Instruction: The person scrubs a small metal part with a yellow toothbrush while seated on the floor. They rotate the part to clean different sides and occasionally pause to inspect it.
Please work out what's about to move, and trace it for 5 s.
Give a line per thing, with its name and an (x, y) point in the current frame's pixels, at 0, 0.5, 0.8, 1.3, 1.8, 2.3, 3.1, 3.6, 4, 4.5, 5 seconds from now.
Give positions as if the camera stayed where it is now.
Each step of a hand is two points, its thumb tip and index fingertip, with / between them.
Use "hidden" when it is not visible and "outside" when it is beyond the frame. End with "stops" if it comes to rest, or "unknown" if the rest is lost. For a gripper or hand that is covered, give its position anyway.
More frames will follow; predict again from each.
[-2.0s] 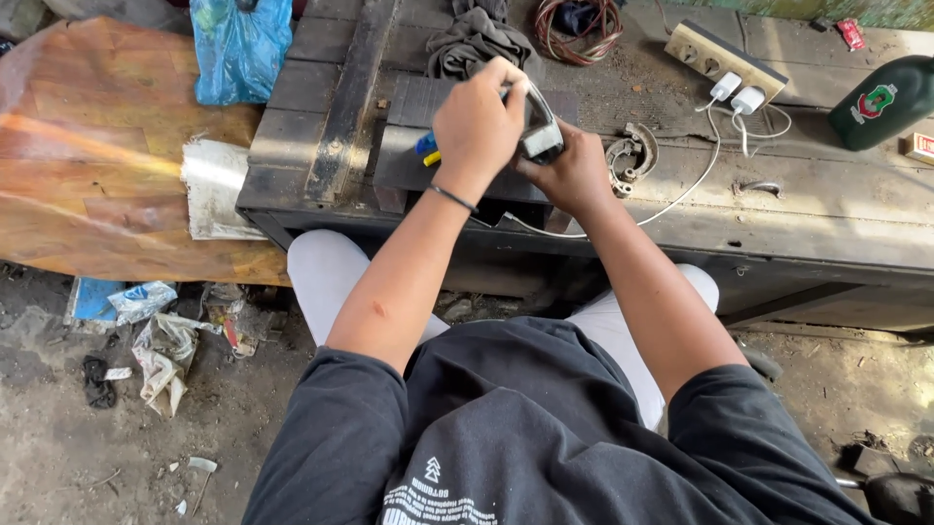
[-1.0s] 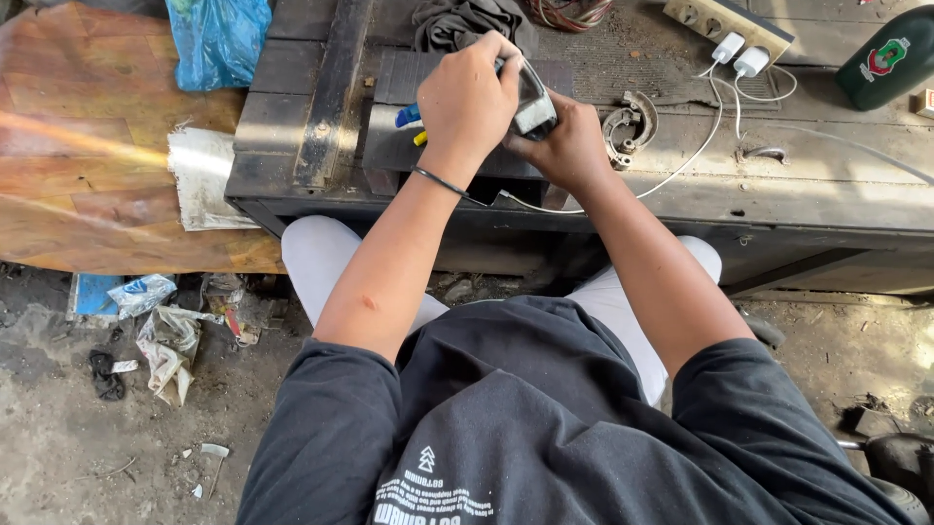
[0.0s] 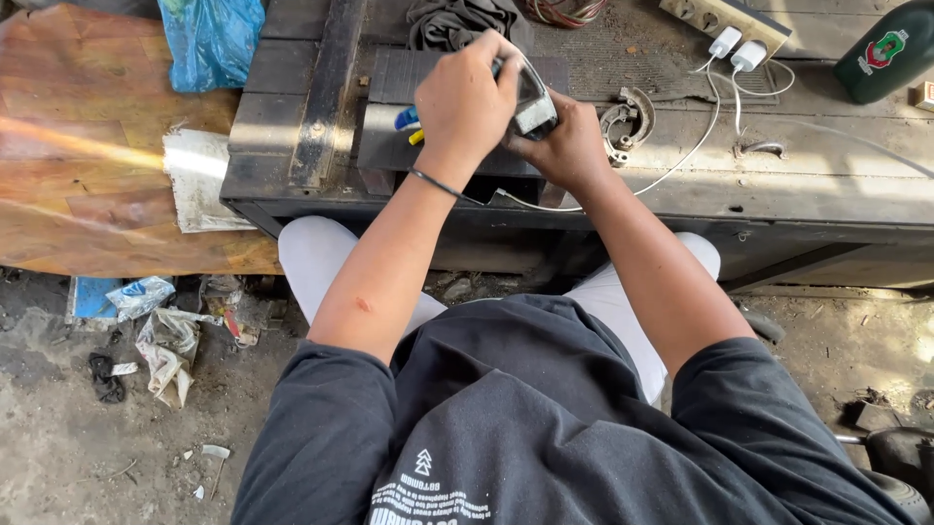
left hand: (508, 60)/(507, 65) (514, 65)/(514, 71) (521, 75)/(516, 78) (520, 60)/(517, 64) (518, 58)/(514, 63) (507, 54)/(504, 57) (515, 57)/(510, 62) (495, 55)/(501, 58) (478, 54)/(487, 52) (493, 52)/(495, 55) (511, 63)/(509, 63)

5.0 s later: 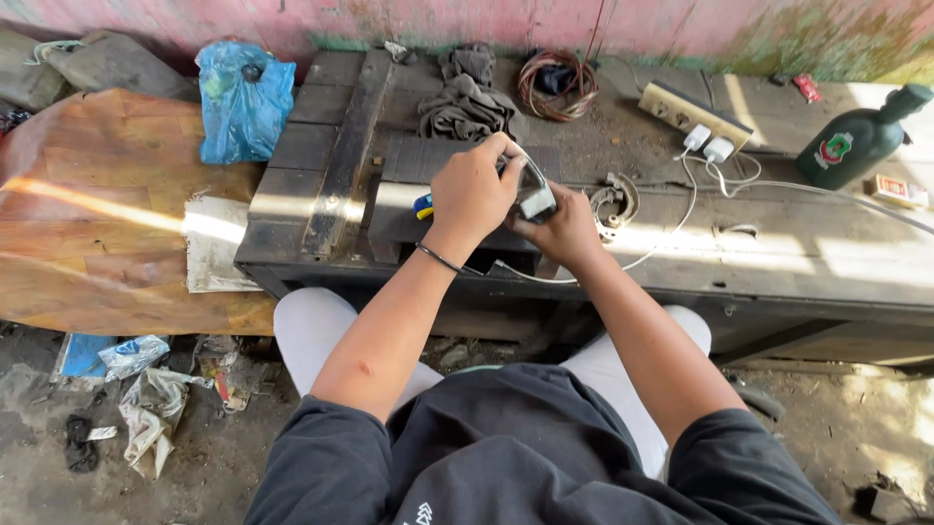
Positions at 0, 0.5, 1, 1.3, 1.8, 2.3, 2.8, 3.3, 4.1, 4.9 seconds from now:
round metal brake plate: (530, 187) (525, 177) (526, 170) (538, 161) (546, 165) (544, 167) (528, 163) (541, 167) (532, 164) (530, 168)
yellow toothbrush: (425, 213) (425, 213) (425, 213) (425, 213) (425, 213) (425, 213) (425, 213) (472, 180) (475, 172) (475, 167)
blue utility knife: (452, 188) (440, 186) (441, 168) (455, 159) (471, 161) (479, 160) (405, 156) (401, 172) stops
left hand: (515, 161)/(514, 161) (507, 152)/(495, 158) (501, 140)/(496, 145) (514, 131)/(507, 135) (522, 142)/(512, 148) (547, 138)/(541, 142) (443, 129)/(459, 122) (478, 192)/(473, 167) (557, 168)/(519, 182) (542, 181)/(514, 176)
right hand: (504, 225)/(521, 194) (502, 224)/(518, 192) (506, 215)/(525, 193) (520, 203)/(539, 187) (521, 209)/(538, 183) (521, 207)/(536, 188) (510, 199)/(532, 183) (518, 188)/(543, 186) (518, 210)/(529, 193) (516, 221)/(530, 197)

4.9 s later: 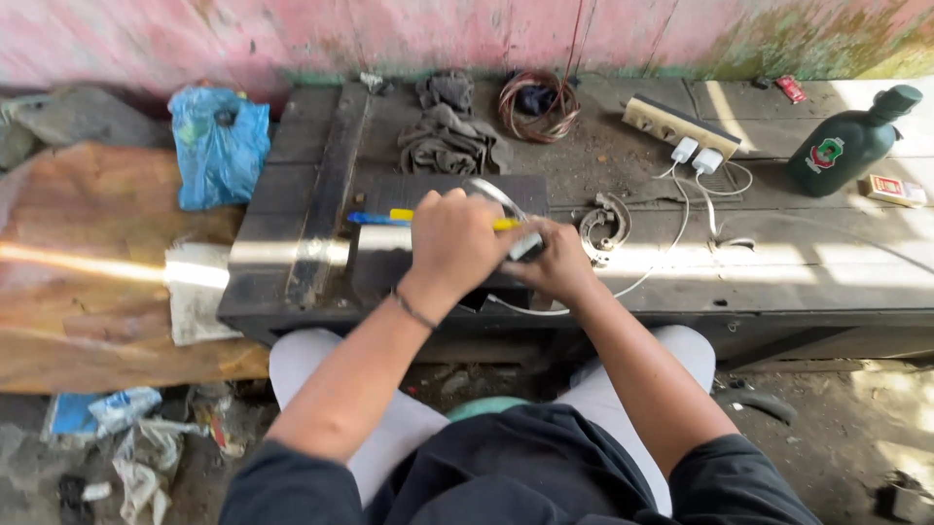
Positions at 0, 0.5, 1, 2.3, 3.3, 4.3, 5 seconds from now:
round metal brake plate: (511, 219) (504, 214) (502, 235) (496, 234) (509, 221) (495, 222) (490, 222)
yellow toothbrush: (455, 219) (365, 173) (429, 224) (413, 200) (443, 219) (413, 239) (417, 253)
left hand: (523, 235)/(494, 231) (444, 142)/(408, 172) (519, 239)/(484, 242) (504, 226)/(466, 229) (469, 217)/(459, 235) (432, 247)/(432, 223) (478, 330)/(470, 324)
right hand: (501, 273)/(513, 248) (485, 259)/(508, 234) (479, 281)/(497, 253) (479, 278)/(499, 251) (492, 249)/(517, 242) (469, 255)/(506, 249) (471, 260)/(497, 238)

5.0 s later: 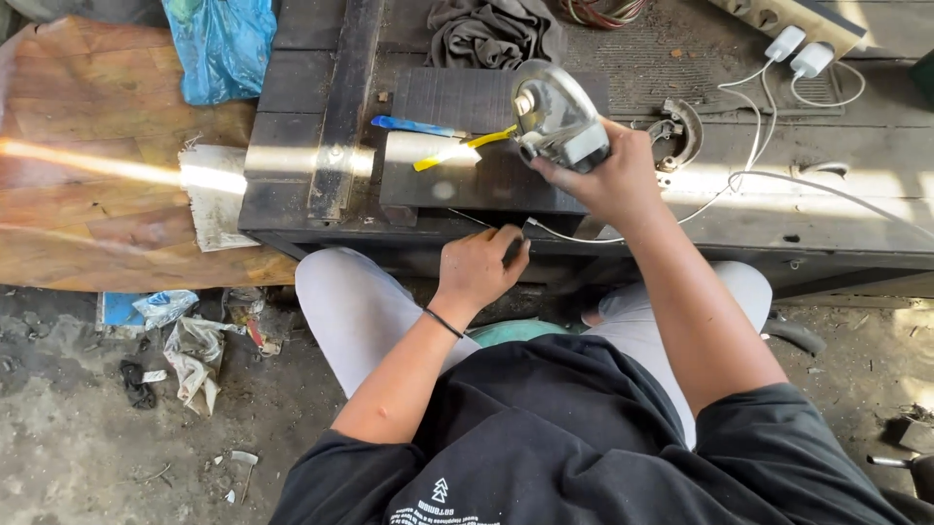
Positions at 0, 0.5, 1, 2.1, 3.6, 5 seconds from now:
round metal brake plate: (556, 117) (565, 128) (545, 125) (533, 127) (572, 113) (519, 147)
yellow toothbrush: (466, 147) (466, 147) (466, 146) (451, 76) (525, 81) (447, 143)
left hand: (523, 244)/(514, 237) (500, 242)/(476, 252) (466, 153)/(460, 148) (476, 78)/(468, 76) (621, 87)/(584, 47) (523, 137)/(500, 104)
right hand: (527, 164)/(560, 138) (523, 149)/(568, 152) (534, 175)/(546, 134) (527, 181)/(538, 134) (552, 141)/(575, 89) (504, 195)/(519, 146)

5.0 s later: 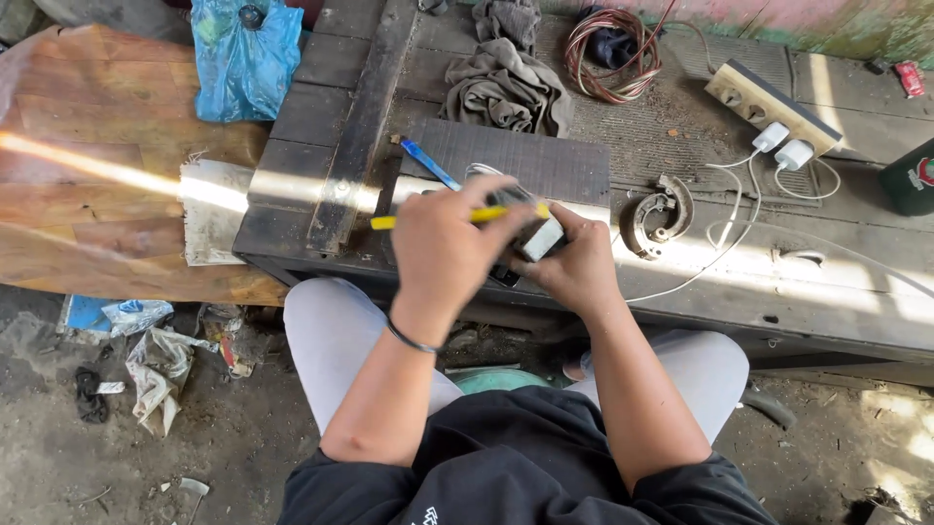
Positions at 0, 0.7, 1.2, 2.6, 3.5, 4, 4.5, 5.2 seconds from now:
round metal brake plate: (522, 219) (525, 212) (513, 229) (510, 231) (514, 239) (515, 201) (515, 213) (520, 218)
yellow toothbrush: (460, 216) (471, 242) (426, 208) (411, 226) (448, 227) (383, 203) (392, 216) (383, 208)
left hand: (530, 218)/(513, 185) (546, 244)/(519, 203) (484, 196)/(464, 175) (491, 205)/(444, 173) (543, 222)/(508, 191) (456, 182)/(413, 153) (478, 200)/(436, 163) (455, 180)/(416, 169)
right hand: (504, 262)/(523, 218) (519, 262)/(536, 226) (494, 269)/(514, 215) (495, 275)/(514, 231) (497, 280)/(510, 241) (504, 247)/(527, 212) (501, 263)/(522, 206) (507, 260)/(528, 215)

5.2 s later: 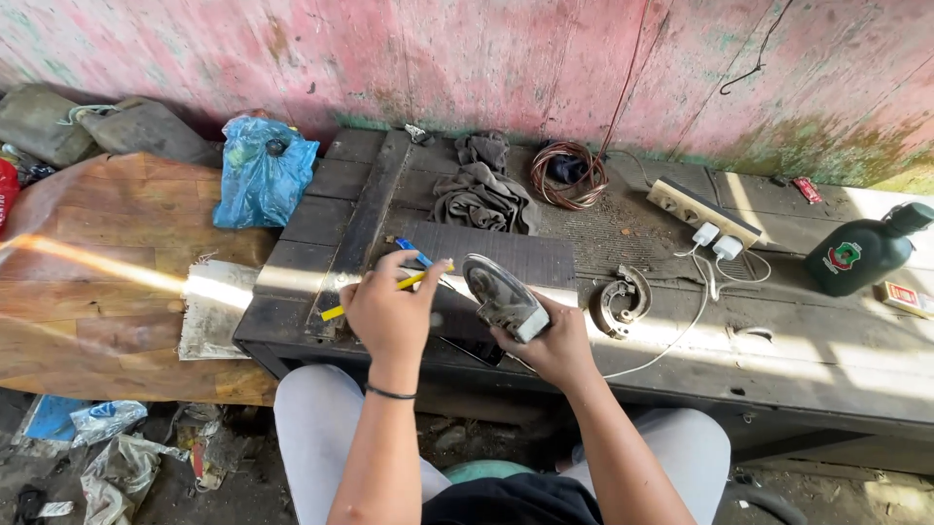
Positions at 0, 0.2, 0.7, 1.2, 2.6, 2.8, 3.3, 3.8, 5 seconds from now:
yellow toothbrush: (388, 289) (457, 308) (414, 284) (400, 289) (445, 313) (395, 307) (458, 322) (422, 305) (382, 301)
left hand: (449, 266)/(417, 257) (531, 305)/(505, 289) (468, 272)/(443, 262) (456, 267)/(421, 258) (511, 313)/(503, 290) (453, 288)/(422, 253) (528, 328)/(501, 285) (484, 299)/(449, 268) (444, 279)/(409, 261)
right hand: (494, 334)/(510, 295) (487, 348)/(501, 299) (489, 342)/(509, 301) (485, 348)/(498, 296) (484, 357)/(497, 312) (488, 343)/(505, 297) (503, 339)/(515, 317) (496, 339)/(513, 318) (490, 343)/(507, 294)

